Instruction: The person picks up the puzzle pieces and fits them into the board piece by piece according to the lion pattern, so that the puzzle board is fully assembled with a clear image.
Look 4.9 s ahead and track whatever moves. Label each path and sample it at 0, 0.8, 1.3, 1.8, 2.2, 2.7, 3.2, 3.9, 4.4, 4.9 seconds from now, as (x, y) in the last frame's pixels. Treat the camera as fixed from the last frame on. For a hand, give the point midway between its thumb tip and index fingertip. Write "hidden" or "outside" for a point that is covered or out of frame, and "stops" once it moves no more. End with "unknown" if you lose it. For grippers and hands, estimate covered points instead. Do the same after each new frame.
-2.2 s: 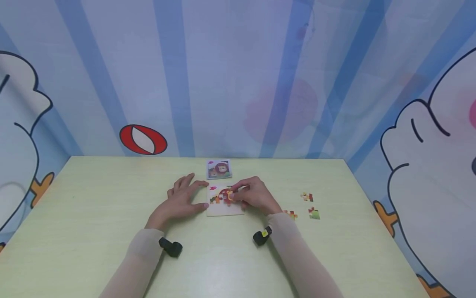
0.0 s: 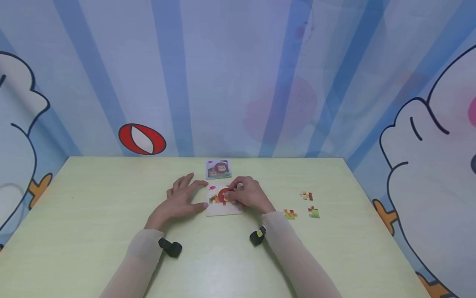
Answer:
yellow and red lion face puzzle piece: (307, 196) (307, 196) (307, 196) (307, 196) (307, 196) (307, 196) (307, 195) (290, 190) (276, 189) (262, 187)
right hand: (228, 190) (244, 179) (260, 183) (282, 181) (294, 181) (303, 191) (304, 193) (289, 185) (276, 183) (262, 182)

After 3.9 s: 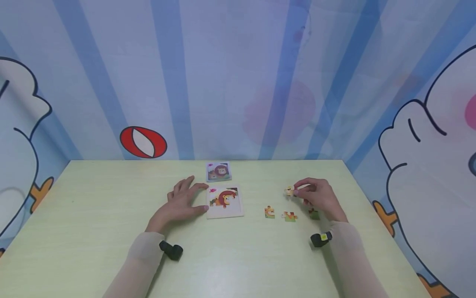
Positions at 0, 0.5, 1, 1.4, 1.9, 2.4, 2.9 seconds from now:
yellow and red lion face puzzle piece: (290, 192) (277, 191) (262, 189) (251, 193) (240, 196) (235, 199) (232, 199)
right hand: (289, 187) (277, 186) (262, 184) (251, 185) (244, 188) (238, 191) (234, 192)

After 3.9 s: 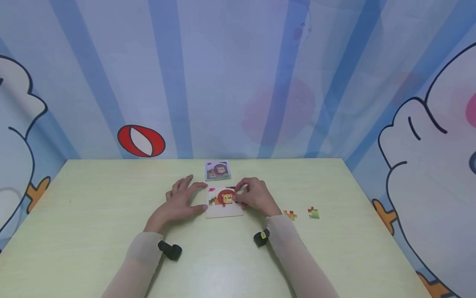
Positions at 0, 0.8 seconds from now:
right hand: (234, 191) (249, 190)

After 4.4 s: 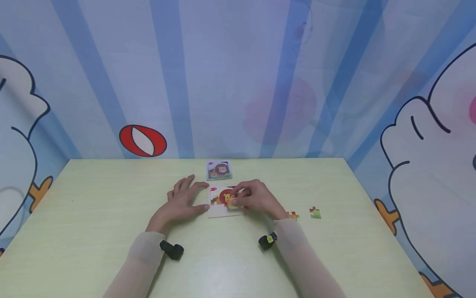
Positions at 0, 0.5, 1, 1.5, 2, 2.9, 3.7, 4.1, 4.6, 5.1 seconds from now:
orange and green corner puzzle piece: (233, 203) (223, 206) (216, 207) stops
right hand: (231, 196) (222, 198) (217, 200) (216, 200) (220, 200) (230, 197) (259, 197) (272, 199) (284, 204) (287, 208)

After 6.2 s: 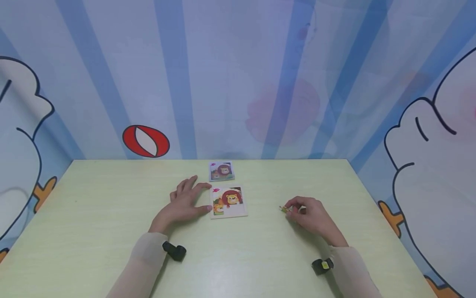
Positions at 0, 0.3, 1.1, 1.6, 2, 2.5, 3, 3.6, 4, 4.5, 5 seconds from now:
green, orange and red edge puzzle piece: (286, 209) (285, 209) (275, 211) (264, 212) (252, 209) (241, 208) (231, 208) (228, 209) stops
right hand: (282, 205) (282, 204) (273, 204) (261, 204) (251, 201) (239, 200) (231, 198) stops

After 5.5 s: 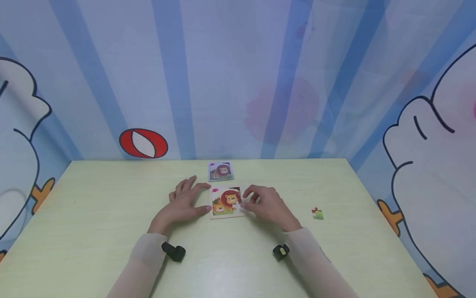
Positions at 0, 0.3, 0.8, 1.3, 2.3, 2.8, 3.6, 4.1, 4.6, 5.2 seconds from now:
green corner puzzle piece with red tip: (318, 214) (318, 214) hidden hidden (318, 212) (318, 212) (300, 205) (287, 203) (271, 206) (247, 206)
right hand: (242, 198) (256, 198) (275, 200) (290, 201) (309, 208) (310, 207) (294, 198) (282, 198) (268, 199) (245, 198)

